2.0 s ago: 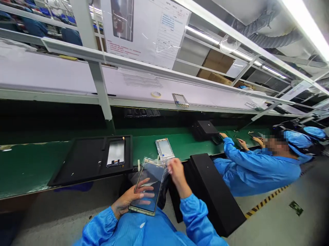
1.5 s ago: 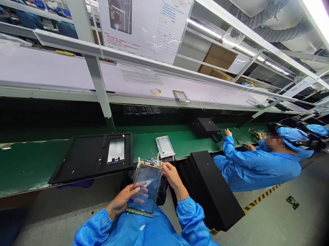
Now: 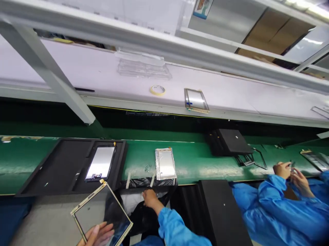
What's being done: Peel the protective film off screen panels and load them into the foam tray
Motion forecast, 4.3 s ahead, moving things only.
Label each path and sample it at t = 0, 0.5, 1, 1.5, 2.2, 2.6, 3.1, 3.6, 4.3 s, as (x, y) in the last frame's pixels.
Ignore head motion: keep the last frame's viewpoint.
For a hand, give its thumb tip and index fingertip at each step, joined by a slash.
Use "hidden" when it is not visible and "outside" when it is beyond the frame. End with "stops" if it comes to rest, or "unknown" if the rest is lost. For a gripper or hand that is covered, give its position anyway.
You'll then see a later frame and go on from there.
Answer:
gold-edged glass screen panel: hidden (203, 124) (199, 99) stops
gold-edged glass screen panel: (166, 163) (166, 163) (166, 163) (166, 163) (166, 163) (166, 163) (165, 161) (160, 178) (150, 193)
clear protective film: (166, 163) (166, 163) (166, 163) (166, 163) (166, 163) (166, 163) (165, 161) (160, 178) (150, 193)
right hand: (142, 193)/(140, 196) (213, 128)/(212, 120) (210, 99)/(210, 99) (170, 178)/(162, 170) (168, 177)/(163, 170) (167, 178)/(164, 174) (168, 178)/(161, 170) (160, 201)/(157, 192) (144, 230)/(144, 223)

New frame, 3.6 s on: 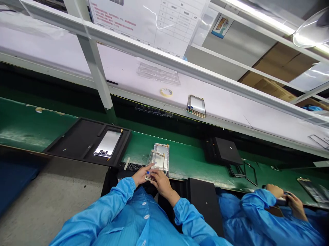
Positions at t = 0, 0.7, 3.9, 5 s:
gold-edged glass screen panel: (155, 166) (145, 173) (127, 174) (199, 104)
clear protective film: (155, 166) (145, 173) hidden hidden
left hand: (154, 164)/(157, 165) (137, 172)/(144, 179) (121, 173)/(126, 175) (143, 176)/(144, 176)
right hand: (152, 182)/(151, 174) (136, 197)/(137, 192) (139, 175)/(144, 177) (206, 104)/(206, 104)

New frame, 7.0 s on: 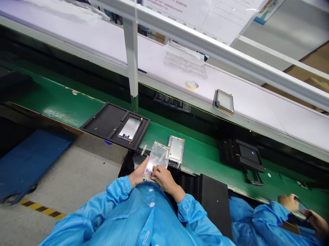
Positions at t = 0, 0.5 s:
gold-edged glass screen panel: (156, 162) (154, 175)
clear protective film: (156, 162) (178, 154)
left hand: (151, 155)/(162, 161) (148, 182)/(155, 169)
right hand: (151, 178)/(152, 177) (194, 156)/(195, 157)

